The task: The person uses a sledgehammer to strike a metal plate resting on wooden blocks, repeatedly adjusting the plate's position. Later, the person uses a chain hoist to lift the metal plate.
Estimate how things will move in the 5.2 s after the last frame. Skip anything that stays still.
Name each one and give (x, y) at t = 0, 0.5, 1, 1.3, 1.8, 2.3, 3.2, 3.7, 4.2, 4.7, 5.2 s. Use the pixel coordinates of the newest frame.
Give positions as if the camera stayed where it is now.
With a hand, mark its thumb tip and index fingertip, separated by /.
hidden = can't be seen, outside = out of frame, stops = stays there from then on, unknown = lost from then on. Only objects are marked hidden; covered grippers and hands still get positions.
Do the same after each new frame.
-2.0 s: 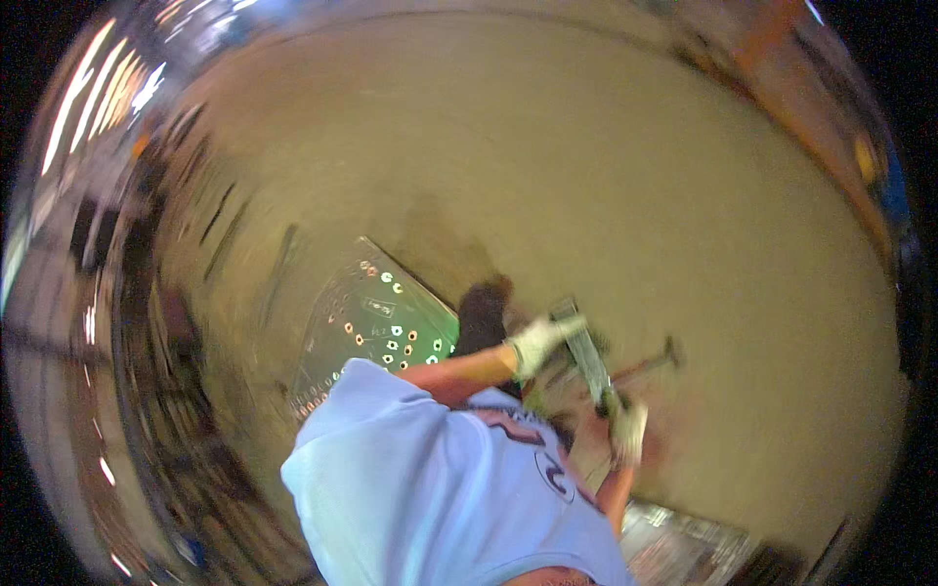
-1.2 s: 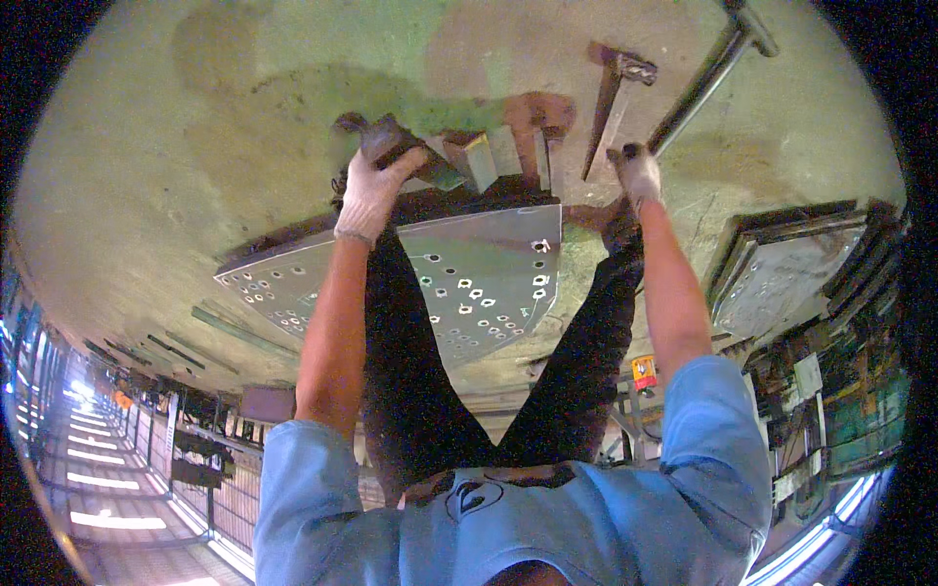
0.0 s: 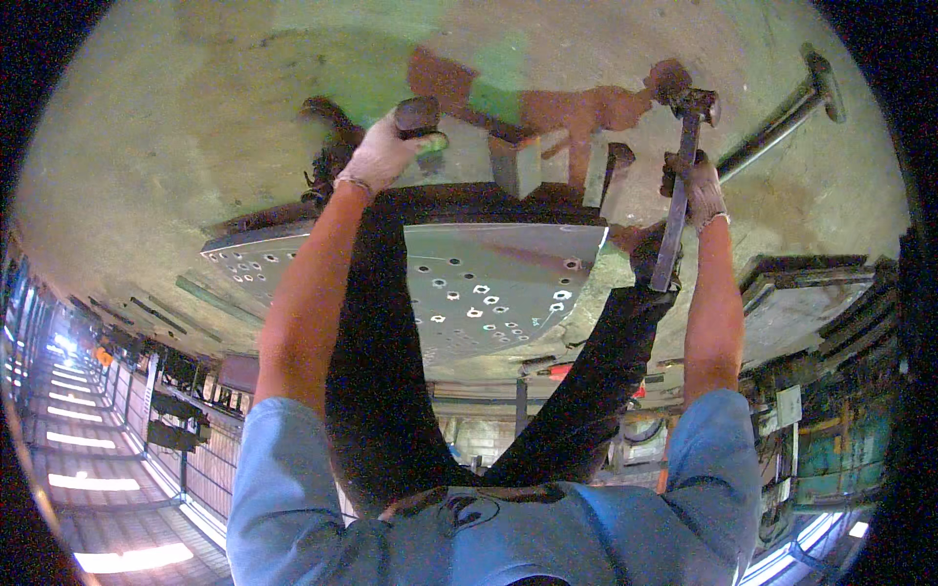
shiny steel wedge: (419, 126) (422, 176) (441, 179) (443, 177) (449, 174) (452, 171) (459, 168) (443, 181) stops
short hammer with flat steel handle: (682, 176) (642, 169) (532, 180) (550, 41) (550, 98) (497, 180) (511, 163) (482, 50) hidden (485, 170) outside
left hand: (444, 144)/(431, 122) (440, 182)/(432, 158) (458, 190)/(453, 164) (461, 183)/(455, 159) (462, 183)/(456, 160) (472, 179)/(469, 152) (469, 181)/(464, 159) (302, 194)/(288, 168) (259, 193)/(239, 175) (232, 182)/(213, 168) (254, 170)/(253, 154)
right hand: (671, 152)/(675, 158) (627, 153)/(633, 156) (521, 168)/(534, 165) (493, 32)/(523, 38) (530, 96)/(543, 95) (506, 169)/(519, 160) (492, 151)/(507, 136) (478, 23)/(497, 19) unknown

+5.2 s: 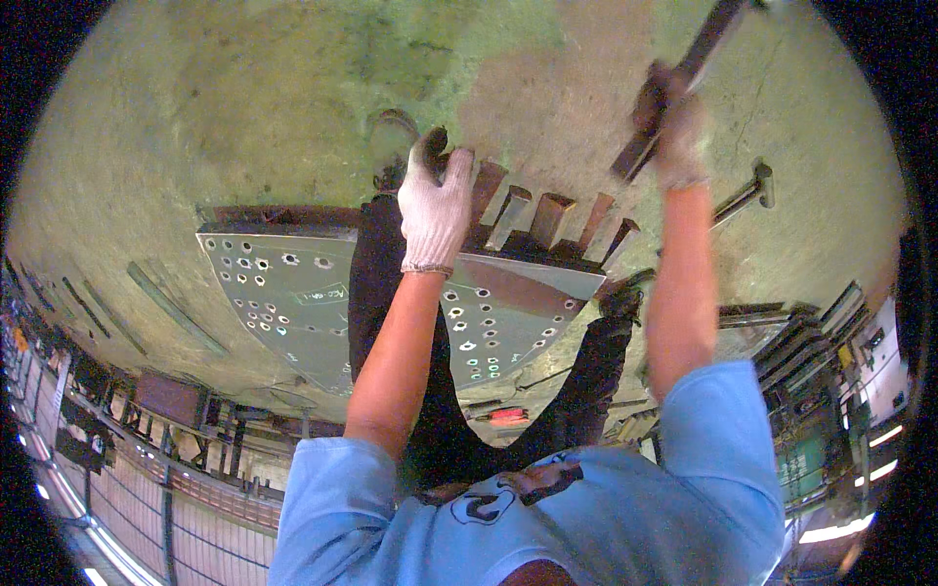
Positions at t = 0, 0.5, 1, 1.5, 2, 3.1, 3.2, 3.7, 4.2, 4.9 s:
short hammer with flat steel handle: (682, 81) (620, 194) (708, 158) stops
long-handled sledgehammer: (728, 207) (728, 207) (742, 230) (743, 241) (734, 285) (608, 233) (600, 228) (832, 239) (625, 260) hidden
left hand: (467, 153)/(440, 137) (509, 189)/(490, 169) (546, 249)/(534, 230) (624, 272)/(609, 253) (655, 334)/(635, 309) (595, 344)/(582, 355) (597, 347)/(583, 352) (705, 319)/(692, 293) (618, 367)/(594, 349) (814, 253)/(804, 210)
right hand: (651, 91)/(641, 103) (604, 228)/(614, 230) (687, 217)/(695, 220) (687, 229)/(684, 232) (646, 285)/(639, 283) (563, 216)/(555, 213) (562, 211)/(555, 210) (803, 158)/(794, 167) (600, 195)/(602, 199) unknown

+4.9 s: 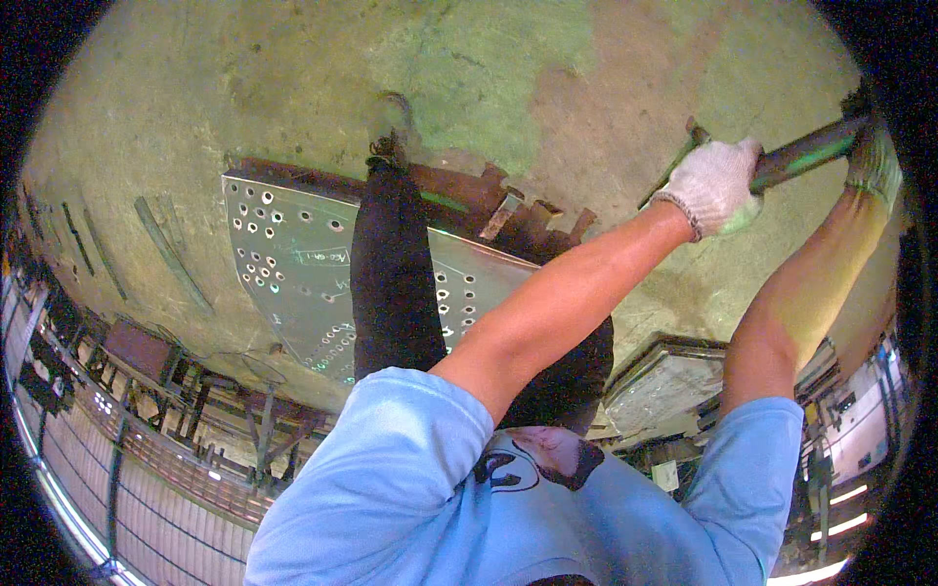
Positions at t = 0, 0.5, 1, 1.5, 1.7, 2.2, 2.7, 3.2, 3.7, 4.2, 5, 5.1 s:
shiny steel wedge: (501, 214) (501, 214) (501, 214) (501, 214) (501, 214) (492, 195) (461, 222) (447, 225) (449, 217) stops
long-handled sledgehammer: (850, 135) (551, 251) (810, 164) (563, 126) (554, 130) (537, 121) (538, 113) (547, 111) (560, 122) (531, 213) (527, 245) (523, 237)
left hand: (737, 200)/(727, 172) (549, 352)/(529, 339) (723, 261)/(706, 222) (553, 161)/(534, 144) (539, 174)/(520, 161) (524, 160)/(503, 150) (515, 151)/(497, 142) (514, 151)/(497, 140) (527, 172)/(512, 161) (554, 318)/(547, 327) (486, 242)/(455, 241) (455, 214)/(419, 198)

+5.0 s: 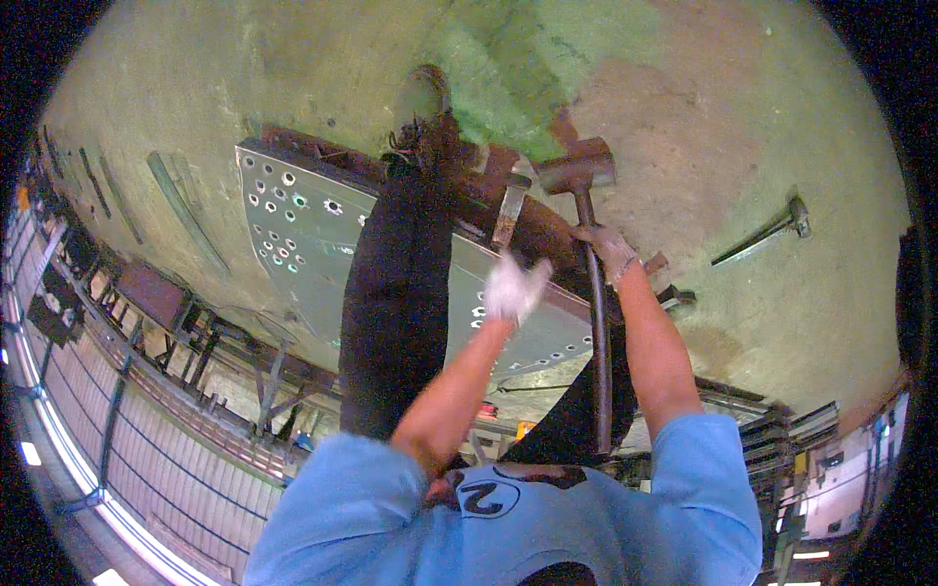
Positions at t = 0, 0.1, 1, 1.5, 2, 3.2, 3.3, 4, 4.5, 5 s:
long-handled sledgehammer: (594, 271) (590, 261) (596, 261) (685, 178) (621, 257) (639, 226) (639, 226) (799, 187) (560, 277) (890, 200)
left hand: (555, 272)/(514, 258) (519, 224)/(476, 196) (519, 229)/(508, 207) (517, 227)/(503, 208) (521, 224)/(500, 209) (685, 333)/(657, 314) (684, 335)/(657, 316) (712, 321)/(696, 290) (584, 398)/(564, 370) (767, 337)/(759, 292)
right hand: (576, 235)/(576, 241) (573, 240)/(577, 243) (585, 219)/(593, 211) (651, 133)/(664, 129) (594, 222)/(601, 228) (620, 180)/(620, 178) (616, 179)/(618, 179) (806, 98)/(800, 115) (612, 172)/(616, 185) unknown

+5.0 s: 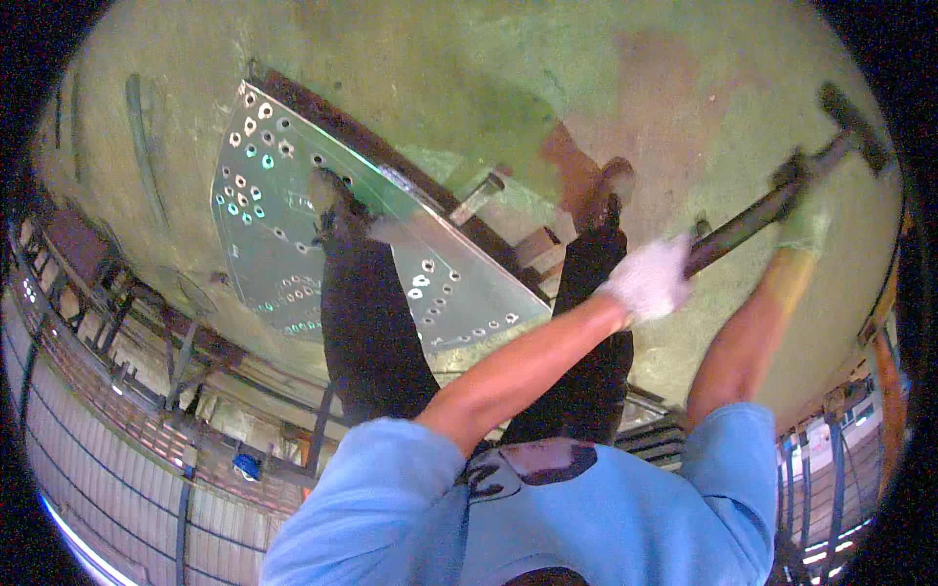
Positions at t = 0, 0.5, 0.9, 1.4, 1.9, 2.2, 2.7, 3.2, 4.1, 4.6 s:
long-handled sledgehammer: (769, 208) (500, 250) (705, 208) (499, 259) (778, 243) (636, 216) (553, 248) (564, 237) (560, 237) (582, 248)
left hand: (679, 275)/(673, 251) (485, 358)/(473, 345) (628, 299)/(617, 273) (478, 350)/(463, 333) (679, 296)/(680, 269) (586, 311)/(575, 289) (577, 318)/(573, 324) (592, 312)/(587, 315) (574, 267)/(586, 261) (588, 271)/(586, 284)
right hand: (793, 148)/(783, 150) (500, 219)/(505, 220) (722, 146)/(714, 151) (502, 227)/(505, 230) (810, 191)/(806, 201) (671, 164)/(671, 170) (536, 244)/(537, 244) (535, 268)/(537, 265) (573, 234)/(565, 223) (593, 247)/(596, 249)

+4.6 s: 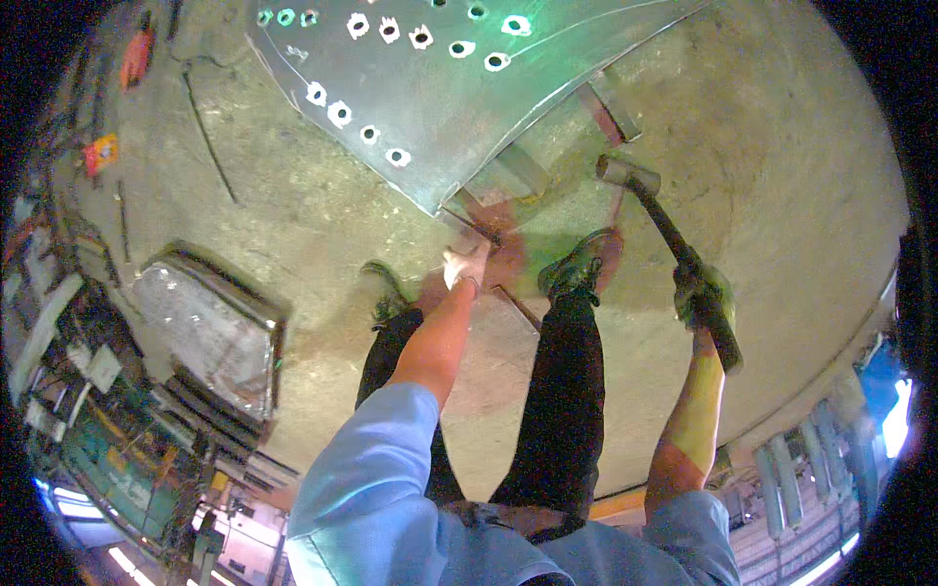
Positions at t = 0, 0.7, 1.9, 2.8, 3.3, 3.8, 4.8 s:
long-handled sledgehammer: (677, 249) (577, 280) (744, 310) (760, 304) (741, 313) (705, 312) (734, 288)
dark steel wedge: (466, 227) (338, 264) (645, 23) (840, 109) (808, 75) (712, 48) (669, 39)
left hand: (487, 244)/(445, 246) (356, 257)/(348, 259) (676, 28)/(629, 35) (856, 112)/(849, 98) (822, 81)/(818, 83) (727, 52)/(717, 65) (685, 51)/(673, 58)
right hand: (705, 265)/(688, 265) (555, 299)/(554, 298) (728, 340)/(725, 346) (751, 349)/(743, 356) (739, 377)/(731, 384) (699, 374)/(696, 380) (746, 318)/(726, 318)

